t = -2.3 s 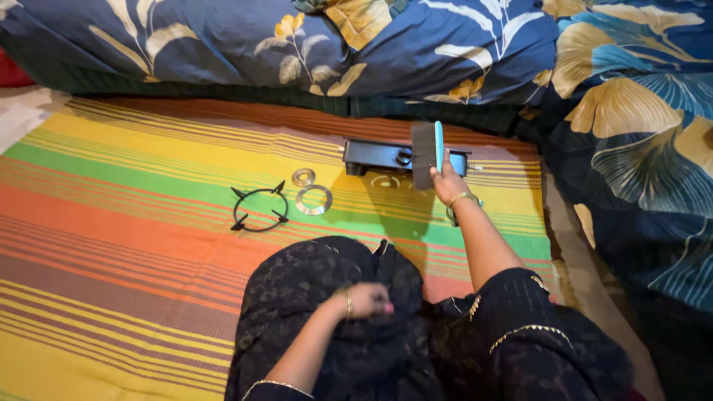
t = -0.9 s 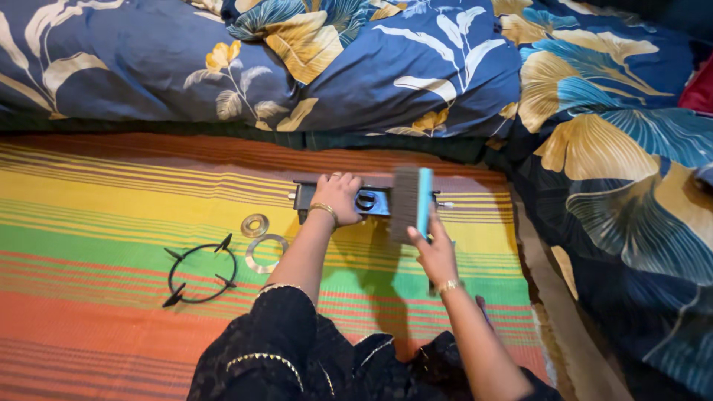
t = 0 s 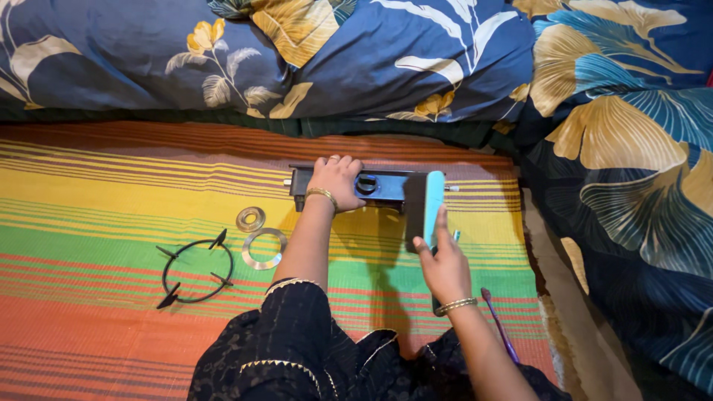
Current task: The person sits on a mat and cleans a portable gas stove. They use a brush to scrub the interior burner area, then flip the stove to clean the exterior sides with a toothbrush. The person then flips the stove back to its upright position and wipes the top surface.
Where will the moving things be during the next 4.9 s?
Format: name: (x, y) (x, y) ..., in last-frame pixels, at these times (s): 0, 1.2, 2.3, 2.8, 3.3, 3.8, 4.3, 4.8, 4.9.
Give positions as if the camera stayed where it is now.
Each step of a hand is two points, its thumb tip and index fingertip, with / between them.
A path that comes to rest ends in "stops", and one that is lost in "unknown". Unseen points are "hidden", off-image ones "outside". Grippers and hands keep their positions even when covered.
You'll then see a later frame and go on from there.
black portable gas stove: (365, 187) (366, 187) (366, 189) (366, 187) (366, 190) (368, 201) (356, 207) (386, 210) (392, 215)
turquoise hand brush with dark bristles: (428, 218) (433, 212) (408, 226) (492, 220) (458, 264) (459, 257) stops
left hand: (363, 204)/(358, 169) (356, 204)/(359, 168) (353, 198)/(357, 172) (360, 205)/(358, 168) (361, 208)/(359, 170) (360, 215)/(358, 180) (350, 233)/(349, 201) (359, 236)/(338, 201) (368, 245)/(341, 212)
right hand: (416, 242)/(447, 203) (420, 236)/(452, 198) (414, 247)/(427, 207) (481, 232)/(500, 215) (453, 263)/(456, 268) (420, 223)/(431, 213) (408, 216)/(404, 205) (425, 176)/(432, 165) (430, 181)/(435, 169)

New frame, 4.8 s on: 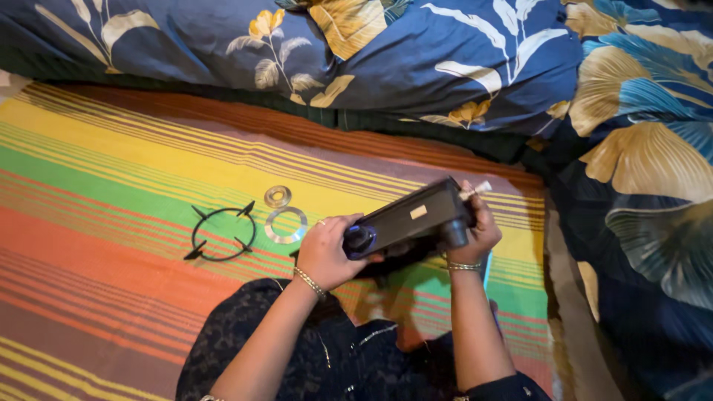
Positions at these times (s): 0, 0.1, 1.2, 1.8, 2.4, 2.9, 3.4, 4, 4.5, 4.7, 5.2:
black portable gas stove: (410, 232) (415, 240) (369, 255) (361, 258) (373, 265) (373, 263) (372, 263) (371, 265) (373, 264) (372, 284) (372, 284)
turquoise hand brush with dark bristles: (488, 270) (488, 270) (488, 270) (488, 270) (488, 270) (488, 270) (488, 270) (488, 270) (475, 276) (477, 275) (471, 263)
left hand: (375, 259)/(359, 218) (382, 272)/(360, 230) (318, 274)/(313, 261) (312, 267)/(310, 258) (323, 263)/(328, 263) (323, 258)/(328, 259) (326, 264)/(312, 260) (321, 265)/(309, 253) (315, 263)/(309, 247) (348, 321)/(349, 301) (401, 368)/(408, 352)
right hand: (459, 202)/(470, 192) (464, 209)/(472, 198) (427, 271)/(438, 264) (433, 277)/(438, 264) (440, 286)/(445, 280) (440, 287)/(444, 280) (436, 286)/(440, 280) (427, 297)/(436, 296) (481, 304)/(490, 302) (478, 306)/(488, 305) (474, 290)/(487, 285)

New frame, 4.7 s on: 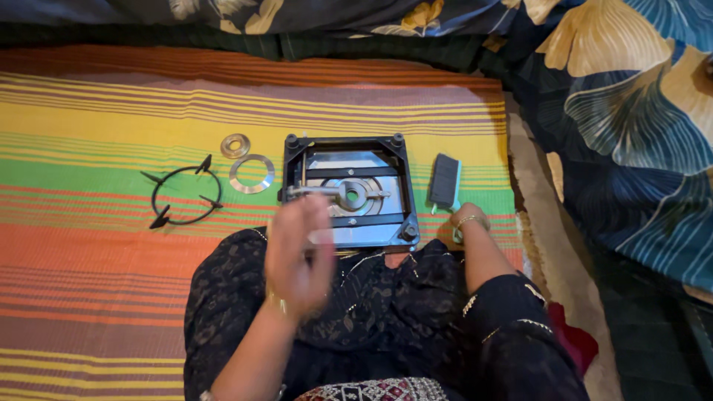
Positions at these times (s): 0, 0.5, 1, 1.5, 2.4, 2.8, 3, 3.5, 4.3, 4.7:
black portable gas stove: (349, 193) (349, 193) (349, 193) (355, 201) (351, 209) stops
turquoise hand brush with dark bristles: (447, 187) (440, 177) (362, 179) (334, 201) (323, 197) (309, 214) (349, 191) (334, 193) (369, 191) (382, 189)
left hand: (325, 232)/(321, 212) (379, 249)/(383, 231) (385, 235)/(386, 221) (300, 221)/(280, 209) (295, 231)/(280, 215) stops
right hand: (453, 216)/(461, 214) (447, 202)/(458, 196) (378, 210)/(385, 188) (357, 234)/(355, 210) (354, 233)/(350, 205) (350, 245)/(340, 216) (375, 227)/(372, 198) (359, 234)/(359, 202) (386, 231)/(386, 201) (393, 225)/(396, 196)

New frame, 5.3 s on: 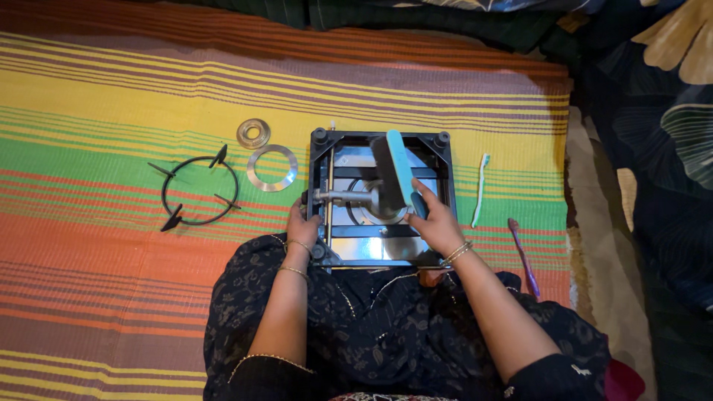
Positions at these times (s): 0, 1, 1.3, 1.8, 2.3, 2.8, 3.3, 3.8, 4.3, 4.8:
turquoise hand brush with dark bristles: (398, 175) (367, 198) (368, 199) (378, 214) (373, 224) (369, 232) (379, 220) (395, 214) (372, 228) (387, 217)
right hand: (406, 219)/(415, 181) (382, 238)/(384, 197) (388, 240)/(388, 201) (406, 251)/(397, 212) (402, 257)/(391, 222) (399, 261)/(384, 229) (413, 251)/(397, 217) (425, 245)/(413, 211) (411, 246)/(395, 217) (422, 227)/(405, 208)

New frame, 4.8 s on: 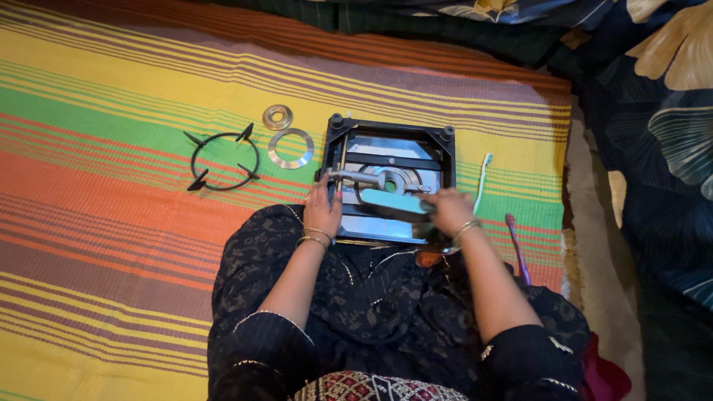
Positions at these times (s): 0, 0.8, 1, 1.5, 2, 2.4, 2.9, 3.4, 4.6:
turquoise hand brush with dark bristles: (399, 204) (375, 210) (419, 204) (402, 205) (382, 207) (377, 209) (396, 203) (411, 202) (394, 207)
left hand: (339, 194)/(325, 176) (338, 196)/(334, 186) (338, 197)/(335, 187) (337, 197)/(336, 190) (344, 201)/(340, 196) stops
right hand: (432, 216)/(417, 196) (411, 215)/(390, 202) (456, 211)/(432, 197) (429, 215)/(418, 199) (411, 220)/(400, 200) (404, 220)/(394, 203) (418, 219)/(412, 199) (435, 213)/(427, 198) (418, 222)/(412, 203)

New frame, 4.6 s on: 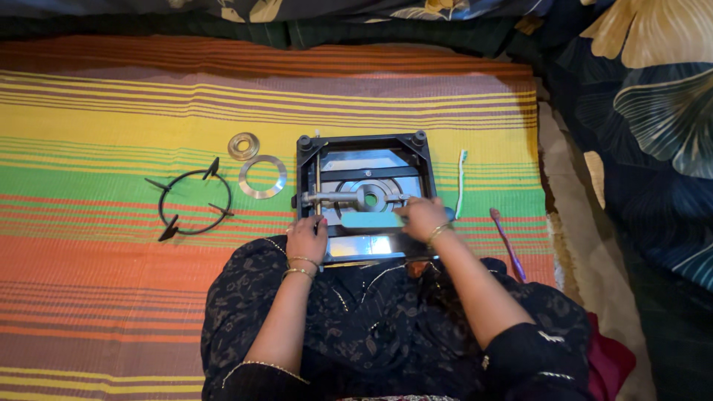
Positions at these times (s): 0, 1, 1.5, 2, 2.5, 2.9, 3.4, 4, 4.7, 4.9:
turquoise hand brush with dark bristles: (379, 221) (382, 222) (360, 223) (372, 220) (359, 221) (396, 218) (392, 216) (364, 218) (346, 215) (346, 214)
left hand: (324, 222)/(320, 218) (362, 234)/(361, 213) (334, 233)/(334, 216) (341, 226)/(344, 217) (330, 218)/(333, 214) (374, 236)/(372, 216) (370, 234)/(369, 213) (335, 224)/(342, 210) (325, 227)/(314, 195) (325, 226)/(309, 194)
right hand: (405, 232)/(395, 214) (403, 231)/(395, 213) (379, 232)/(368, 214) (390, 231)/(381, 210) (377, 231)/(367, 212) (417, 226)/(404, 209) (412, 227)/(401, 206) (384, 227)/(374, 208) (364, 229)/(357, 205) (365, 229)/(358, 207)

